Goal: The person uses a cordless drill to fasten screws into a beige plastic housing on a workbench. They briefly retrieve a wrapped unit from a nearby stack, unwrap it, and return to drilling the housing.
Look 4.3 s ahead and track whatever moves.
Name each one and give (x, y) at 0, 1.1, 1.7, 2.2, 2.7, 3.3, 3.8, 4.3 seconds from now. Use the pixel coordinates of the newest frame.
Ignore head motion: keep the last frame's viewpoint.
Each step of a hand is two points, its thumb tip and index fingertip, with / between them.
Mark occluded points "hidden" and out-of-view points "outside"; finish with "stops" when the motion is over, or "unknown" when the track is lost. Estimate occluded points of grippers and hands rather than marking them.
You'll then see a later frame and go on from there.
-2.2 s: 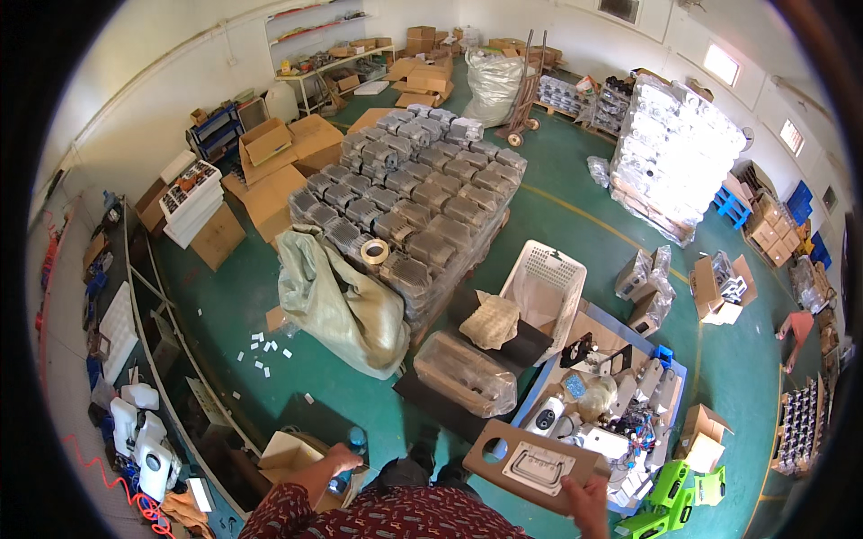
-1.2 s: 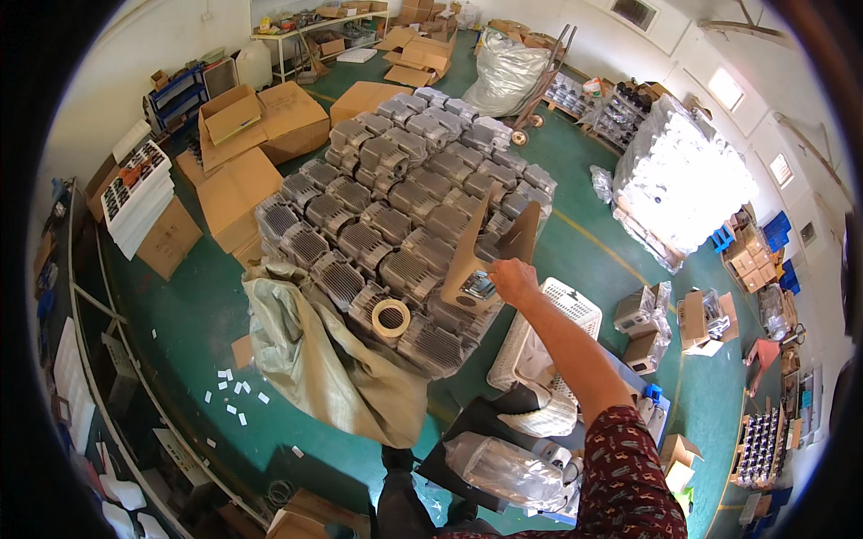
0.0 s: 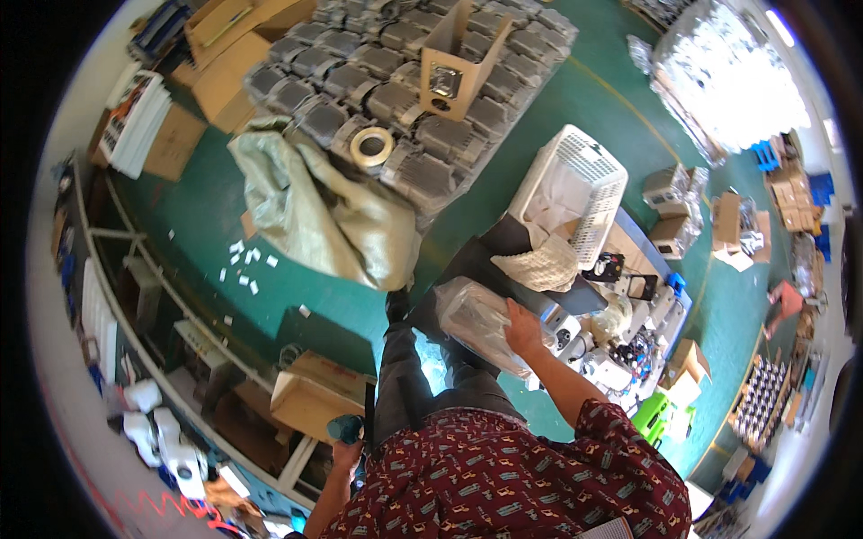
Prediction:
beige housing with two cutouts: (485, 325) (376, 440) outside outside (325, 534) outside outside outside
clear plastic bag: (487, 326) (379, 439) outside (339, 538) (332, 535) outside outside outside
teal cordless drill: (347, 433) outside outside stops
left hand: (360, 440)/(359, 436) outside outside outside/(356, 538) outside outside outside outside/(341, 526)
right hand: (510, 323)/(510, 301) (403, 415)/(387, 400) (341, 529)/(341, 524) outside/(343, 527) outside outside outside outside

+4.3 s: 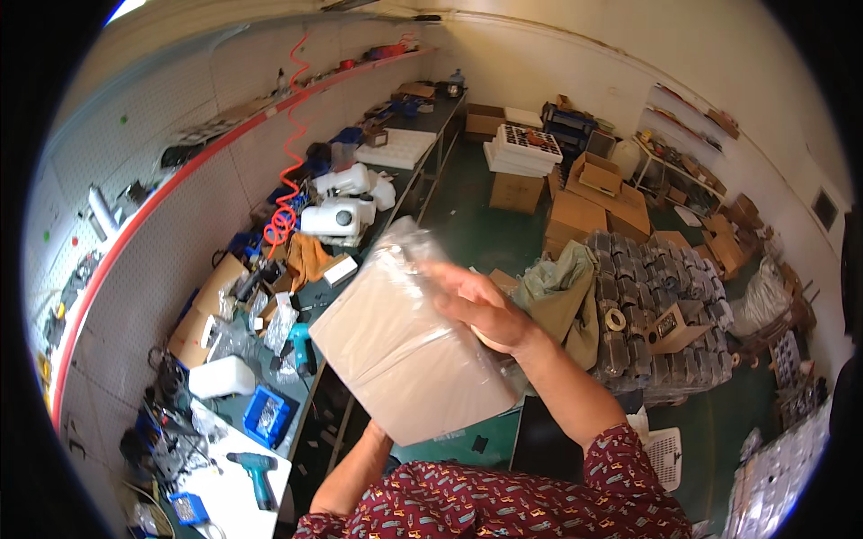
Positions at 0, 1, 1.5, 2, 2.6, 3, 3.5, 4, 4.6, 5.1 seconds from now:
beige housing with two cutouts: (409, 348) (397, 317) (390, 315) (393, 330) (402, 333) (424, 342) (419, 349) (418, 334) (466, 319) (482, 307)
clear plastic bag: (411, 330) (420, 333) (427, 325) (431, 334) (424, 341) (437, 337) (435, 341) (436, 331) (410, 306) (450, 285)
left hand: (408, 361)/(432, 355) (372, 350)/(405, 336) (364, 355)/(393, 345) (359, 360)/(380, 354) (370, 364)/(386, 359) (377, 358)/(388, 352) (381, 365)/(391, 359) (363, 365)/(378, 364) (247, 243)/(257, 257) (380, 330)/(391, 334)
right hand: (444, 298)/(430, 267) (500, 355)/(514, 346) (503, 299)/(492, 288) (486, 284)/(481, 284) (514, 377)/(491, 366) (496, 285)/(498, 262) (472, 252)/(471, 209) (495, 319)/(465, 327) (526, 336)/(526, 316) (521, 330)/(518, 312)

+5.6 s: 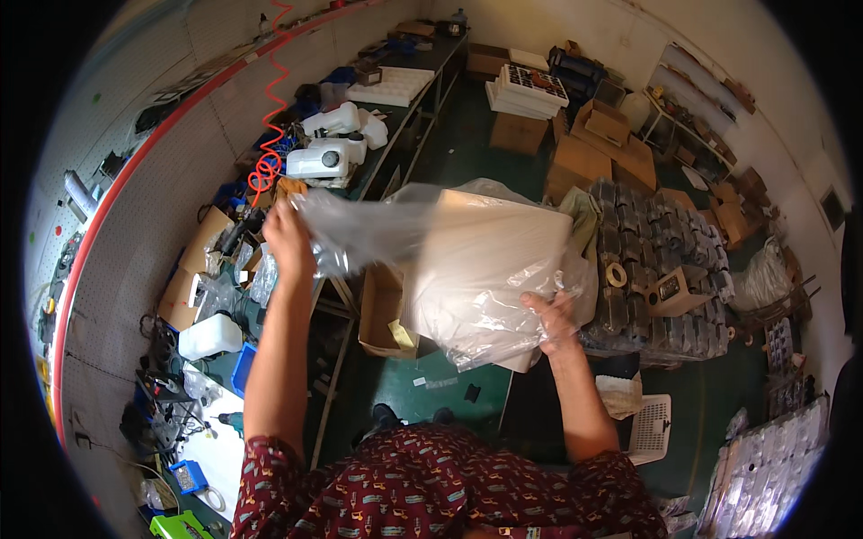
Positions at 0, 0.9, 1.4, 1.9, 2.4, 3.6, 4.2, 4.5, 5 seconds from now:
beige housing with two cutouts: (488, 276) (474, 330) (462, 325) (452, 327) (408, 309) (325, 459) (270, 462) (241, 492) (194, 479)
clear plastic bag: (452, 263) (455, 318) (484, 293) (484, 287) (458, 279) (440, 270) (392, 252) (394, 270) (353, 321)
left hand: (284, 208)/(299, 216) (399, 250)/(409, 263) (534, 327)/(536, 315) (378, 342)/(369, 327) (321, 327)/(344, 318) (305, 471)/(314, 480) (264, 491)/(274, 491) (235, 523)/(244, 521) (205, 514)/(209, 511)
right hand: (523, 302)/(528, 279) (480, 373)/(486, 359) (482, 350)/(481, 339) (502, 347)/(500, 326) (467, 356)/(462, 338) (434, 204)/(435, 199) (366, 213)/(360, 214) (379, 254)/(388, 261) (330, 339)/(330, 333)

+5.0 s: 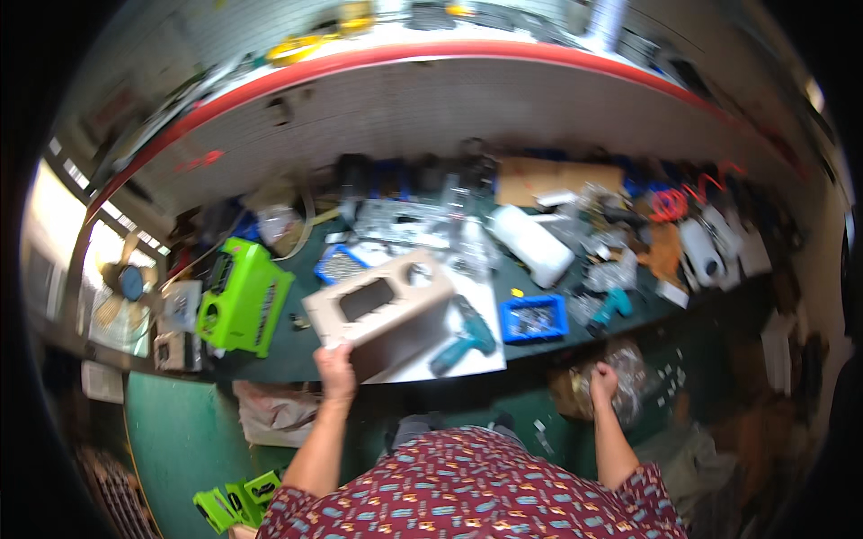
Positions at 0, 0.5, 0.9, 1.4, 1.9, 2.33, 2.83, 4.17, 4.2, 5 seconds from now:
beige housing with two cutouts: (382, 313) (399, 311) (386, 318) (386, 318) (386, 318) (386, 318) (386, 318) (386, 318) (386, 318) (380, 327)
recessed metal handle plate: hidden hidden hidden hidden hidden hidden hidden (326, 427) (330, 413) (357, 329)
left hand: (341, 341)/(347, 343) (361, 346)/(362, 341) (367, 459)/(366, 460) (456, 529)/(463, 526) outside outside outside (310, 444)/(309, 443) (312, 425)/(310, 425) (342, 344)/(329, 342)
right hand: (594, 370)/(596, 366) (432, 349)/(420, 353) (389, 382)/(386, 390) (352, 451)/(354, 455) (341, 493)/(344, 489) (350, 513)/(350, 510) (342, 516)/(342, 513) (358, 427)/(353, 417) (365, 409)/(361, 398) (399, 326)/(402, 316)

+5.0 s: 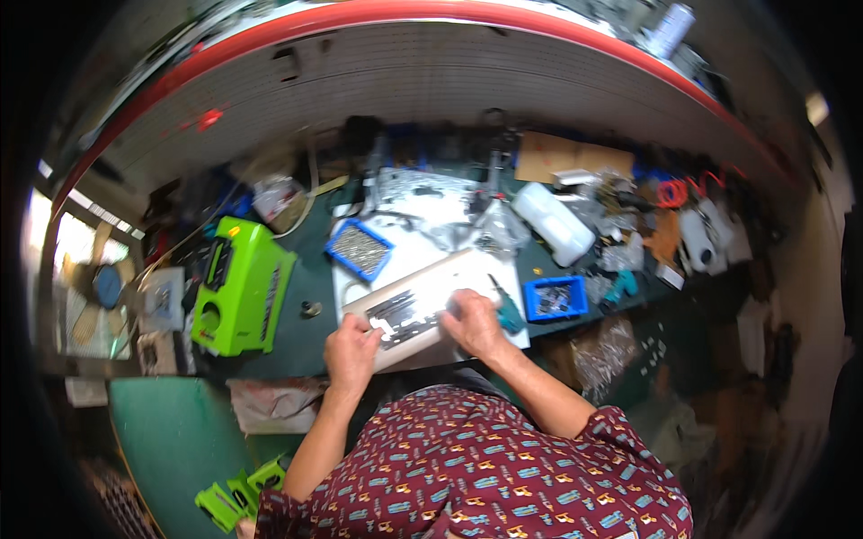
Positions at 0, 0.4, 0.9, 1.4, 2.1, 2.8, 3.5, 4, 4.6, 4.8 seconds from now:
teal cordless drill: (506, 311) (506, 311) (500, 308) (543, 305) (332, 409) (319, 377) (379, 359) (383, 360) (360, 338) (353, 332)
small metal screw: hidden hidden hidden hidden hidden hidden (451, 300) (449, 302) (423, 294) (423, 289)
left hand: (379, 333)/(364, 332) (410, 358)/(407, 354) (491, 351)/(490, 318) (538, 343)/(524, 302) (361, 415)/(350, 400) (344, 397)/(342, 392) (392, 389)/(383, 371) (392, 391)/(384, 376) (367, 370)/(362, 355) (363, 366)/(358, 351)
right hand: (446, 311)/(447, 300) (520, 319)/(520, 319) (560, 314)/(558, 316) (561, 265)/(559, 269) (372, 257)/(374, 259) (411, 245)/(409, 250) (460, 288)/(452, 293) (454, 289)/(448, 298) (426, 292)/(420, 295) (428, 287)/(420, 287)

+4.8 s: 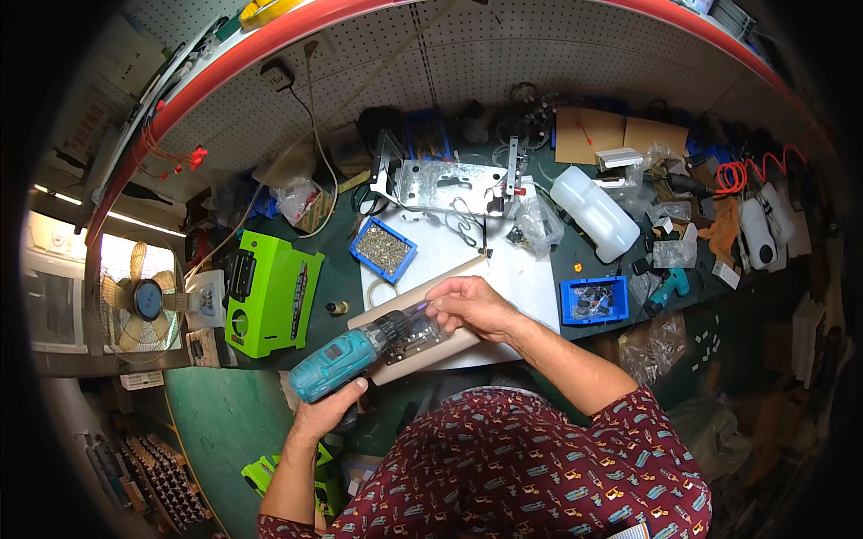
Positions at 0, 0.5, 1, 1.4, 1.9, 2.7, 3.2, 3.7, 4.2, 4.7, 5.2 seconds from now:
beige housing with two cutouts: (422, 323) (422, 323) (422, 323) (422, 323) (429, 326) (446, 320) stops
teal cordless drill: (344, 358) (344, 358) (343, 350) (346, 339) (354, 329) (378, 304) (375, 316) (377, 318) stops
left hand: (362, 384)/(359, 368) (360, 386)/(357, 367) (358, 377)/(355, 358) (361, 368)/(359, 350) (363, 360)/(358, 337) (367, 338)/(379, 310) (369, 351)/(369, 331) (371, 357)/(365, 337) (369, 359)/(361, 342) (372, 359)/(363, 343) (376, 361)/(369, 343)
right hand: (436, 301)/(429, 299) (439, 300)/(431, 299) (440, 298)/(427, 299) (447, 304)/(426, 300) (442, 319)/(453, 299) (443, 311)/(451, 300) (575, 298)/(573, 297) (575, 300)/(574, 302) (515, 303)/(518, 301) (438, 315)/(425, 315) (437, 315)/(424, 315)

